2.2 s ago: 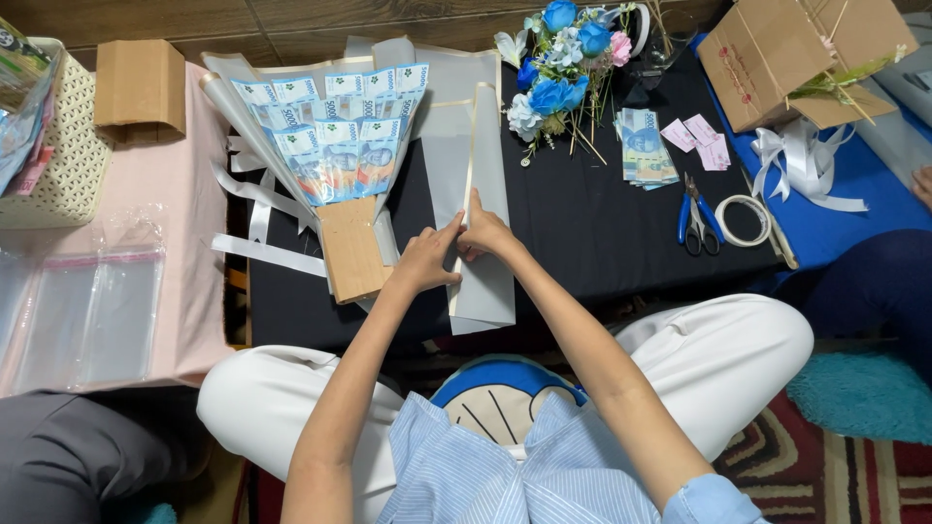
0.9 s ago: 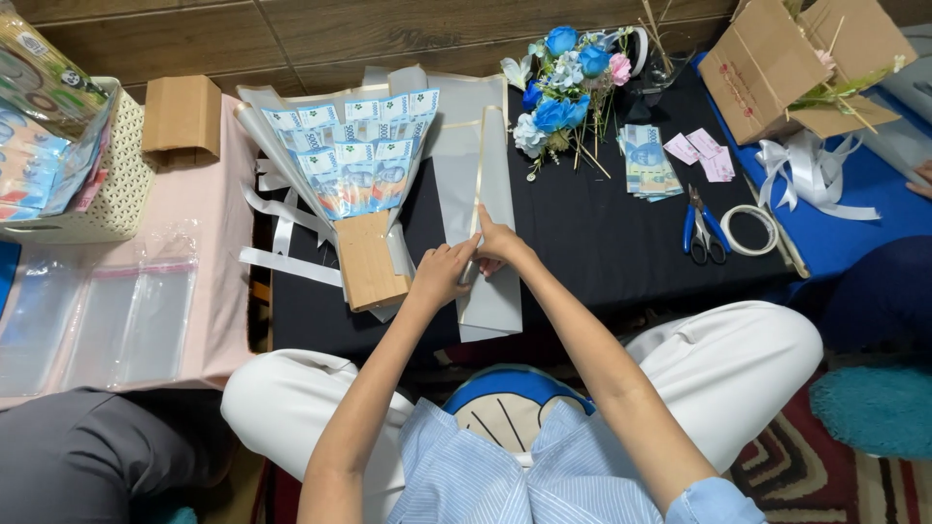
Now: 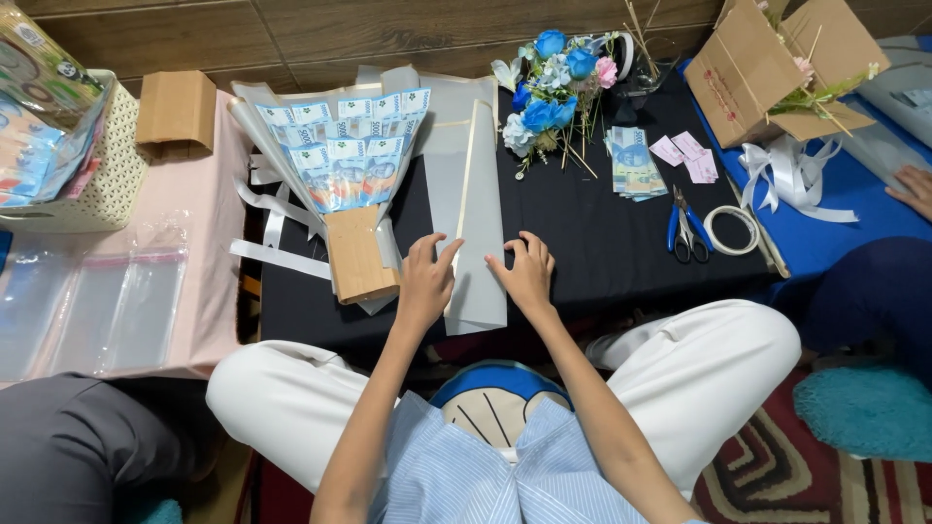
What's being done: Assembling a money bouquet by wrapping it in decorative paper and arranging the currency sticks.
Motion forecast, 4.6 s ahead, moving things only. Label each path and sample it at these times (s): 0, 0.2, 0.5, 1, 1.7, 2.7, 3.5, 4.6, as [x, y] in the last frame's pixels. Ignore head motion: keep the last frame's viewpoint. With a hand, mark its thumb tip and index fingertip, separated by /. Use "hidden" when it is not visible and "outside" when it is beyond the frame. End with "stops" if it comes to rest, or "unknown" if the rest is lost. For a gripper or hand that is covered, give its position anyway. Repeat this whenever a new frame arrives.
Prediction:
money bouquet with cardboard handle: [345, 180] [345, 180] [352, 183] [358, 187] [403, 168] [416, 186] stops
folded translucent wrapping paper with gold edge: [475, 215] [469, 211] [470, 217] [470, 220] [476, 202] [480, 200] [478, 193] [481, 200]
left hand: [446, 268]/[460, 243] [353, 267]/[326, 249] [379, 264]/[329, 255] [372, 262]/[355, 257] [419, 264]/[405, 244] [448, 268]/[405, 260] [449, 275]/[406, 262] [453, 277]/[405, 257]
right hand: [489, 258]/[507, 251] [491, 256]/[504, 246] [492, 248]/[506, 239] [485, 256]/[489, 243] [474, 245]/[482, 222] [472, 235]/[484, 227] [477, 230]/[480, 218] [472, 251]/[477, 225]

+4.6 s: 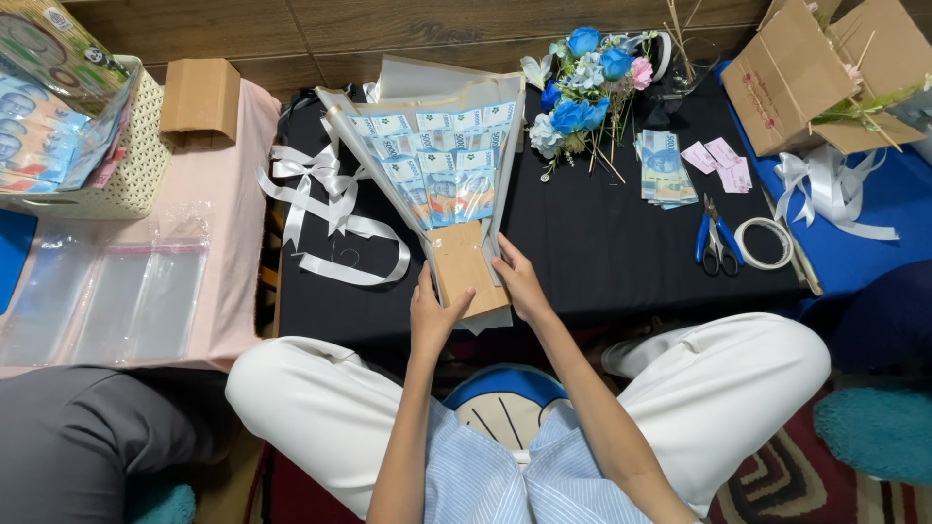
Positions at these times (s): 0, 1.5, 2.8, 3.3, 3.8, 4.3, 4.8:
money bouquet with cardboard handle: [443, 195] [445, 215] stops
left hand: [473, 286]/[424, 262] [474, 271]/[415, 249] [474, 272]/[408, 247] [470, 275]/[407, 250] [469, 278]/[405, 251] [474, 279]/[407, 251] [481, 271]/[410, 242]
right hand: [492, 259]/[498, 232] [496, 277]/[505, 252] [494, 268]/[496, 254] stops

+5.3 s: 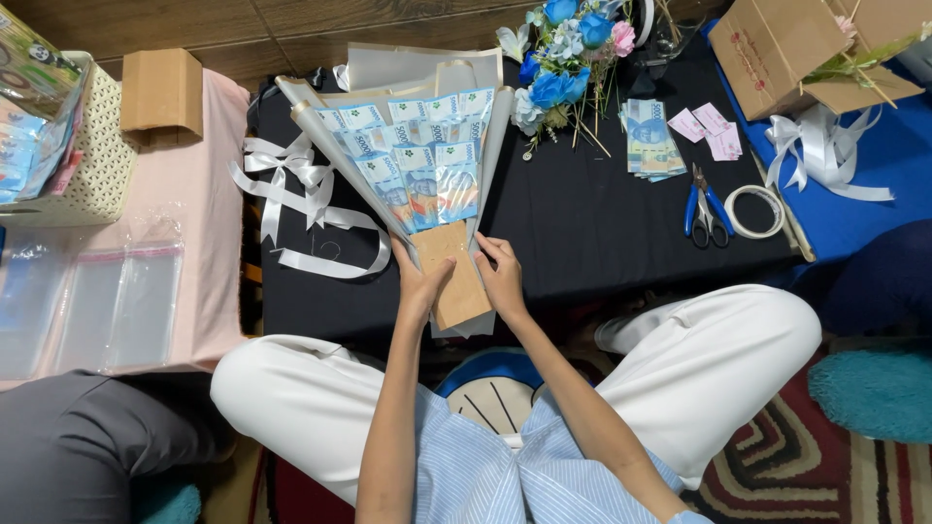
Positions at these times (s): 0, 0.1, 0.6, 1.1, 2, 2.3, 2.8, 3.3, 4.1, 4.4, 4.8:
left hand: [459, 252]/[389, 226] [458, 252]/[388, 225] [457, 254]/[390, 225] [461, 254]/[390, 224] [444, 260]/[393, 242] [445, 260]/[395, 244] [447, 255]/[399, 223] [444, 260]/[400, 221] [467, 248]/[398, 208] stops
right hand: [478, 252]/[477, 230] [478, 253]/[477, 230] [490, 253]/[473, 233] [490, 255]/[474, 233] [466, 260]/[467, 234] [468, 262]/[469, 235] [478, 254]/[470, 232] [484, 254]/[463, 235] [479, 256]/[456, 235] stops

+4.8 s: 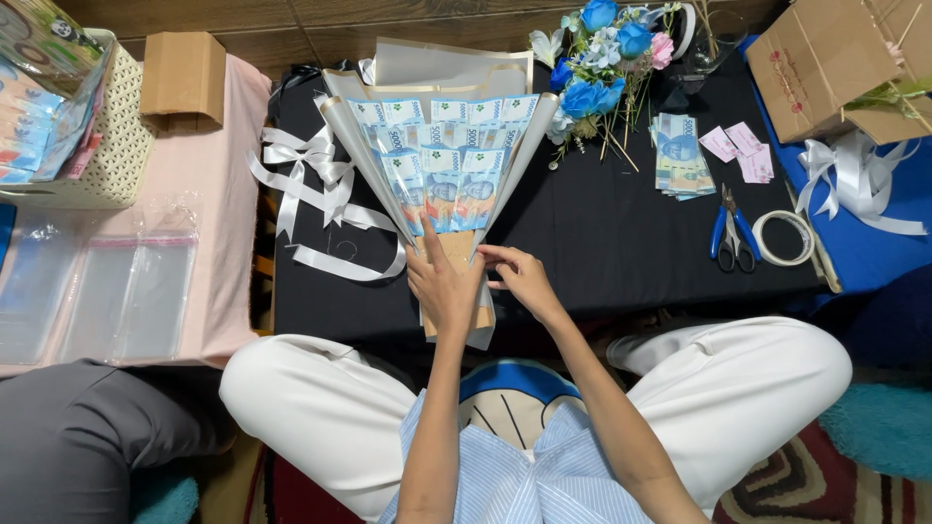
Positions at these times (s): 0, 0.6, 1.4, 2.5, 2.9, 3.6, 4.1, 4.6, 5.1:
left hand: [482, 256]/[421, 215] [479, 257]/[416, 214] [481, 256]/[416, 218] [449, 264]/[396, 243] [452, 264]/[415, 247] [453, 259]/[418, 246] [452, 261]/[419, 243] [461, 258]/[421, 236] [469, 257]/[424, 231]
right hand: [497, 269]/[477, 247] [498, 267]/[477, 247] [493, 269]/[479, 245] [478, 250]/[499, 228] [492, 259]/[504, 236] [490, 260]/[497, 253] [492, 259]/[499, 248] [499, 259]/[518, 250] [503, 258]/[522, 250]

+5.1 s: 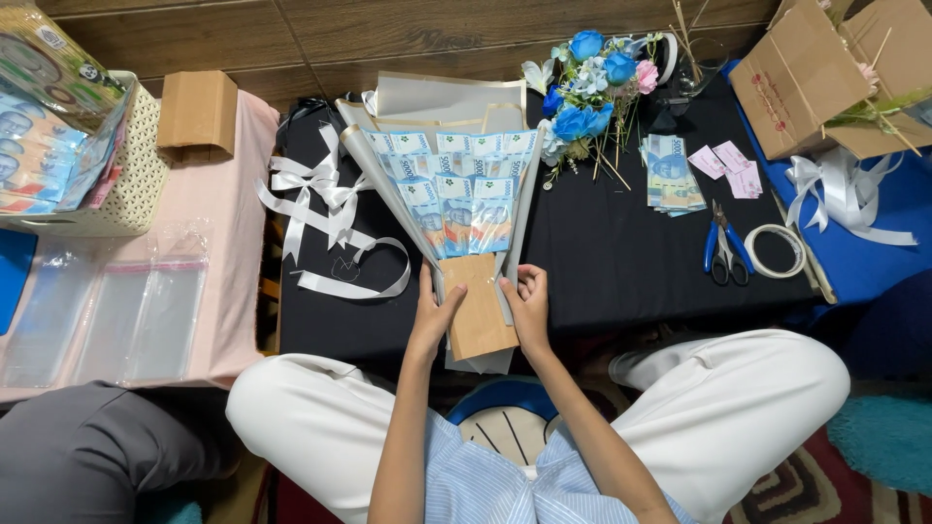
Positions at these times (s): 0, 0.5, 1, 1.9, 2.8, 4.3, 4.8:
folded translucent wrapping paper with gold edge: [520, 226] [517, 224] [513, 224] [510, 224] [509, 224] [504, 223] [500, 223]
right hand: [500, 278]/[519, 270] [498, 280]/[507, 271] [496, 279]/[504, 265] [497, 282]/[497, 262] [496, 282]/[496, 264] [490, 280]/[488, 265] [492, 267]/[481, 271]

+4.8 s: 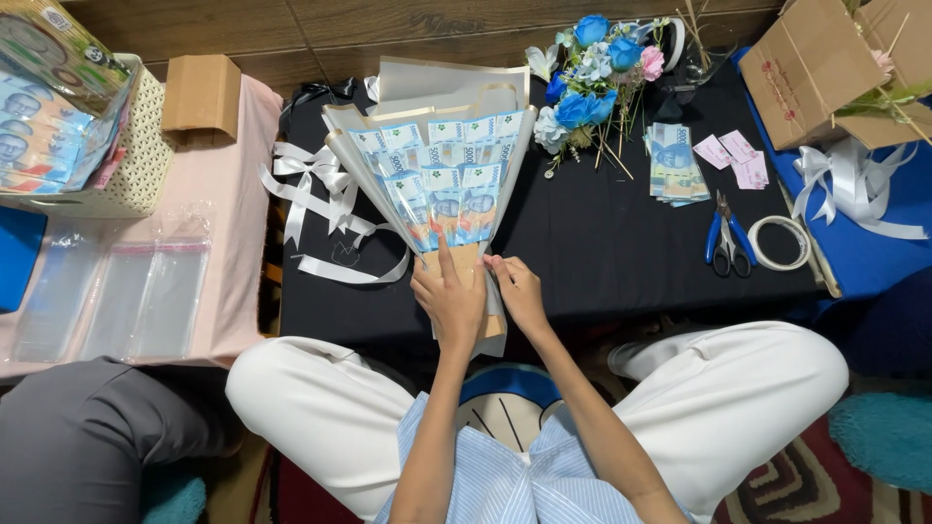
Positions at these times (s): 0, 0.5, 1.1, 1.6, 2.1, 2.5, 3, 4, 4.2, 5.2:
right hand: [494, 255]/[482, 260] [507, 235]/[480, 254] [501, 231]/[476, 248] [525, 231]/[490, 249] [703, 106]/[695, 97] [680, 77]/[680, 90] [687, 80]/[685, 85] [686, 105]/[689, 113] [685, 102]/[682, 114] [687, 99]/[693, 108]

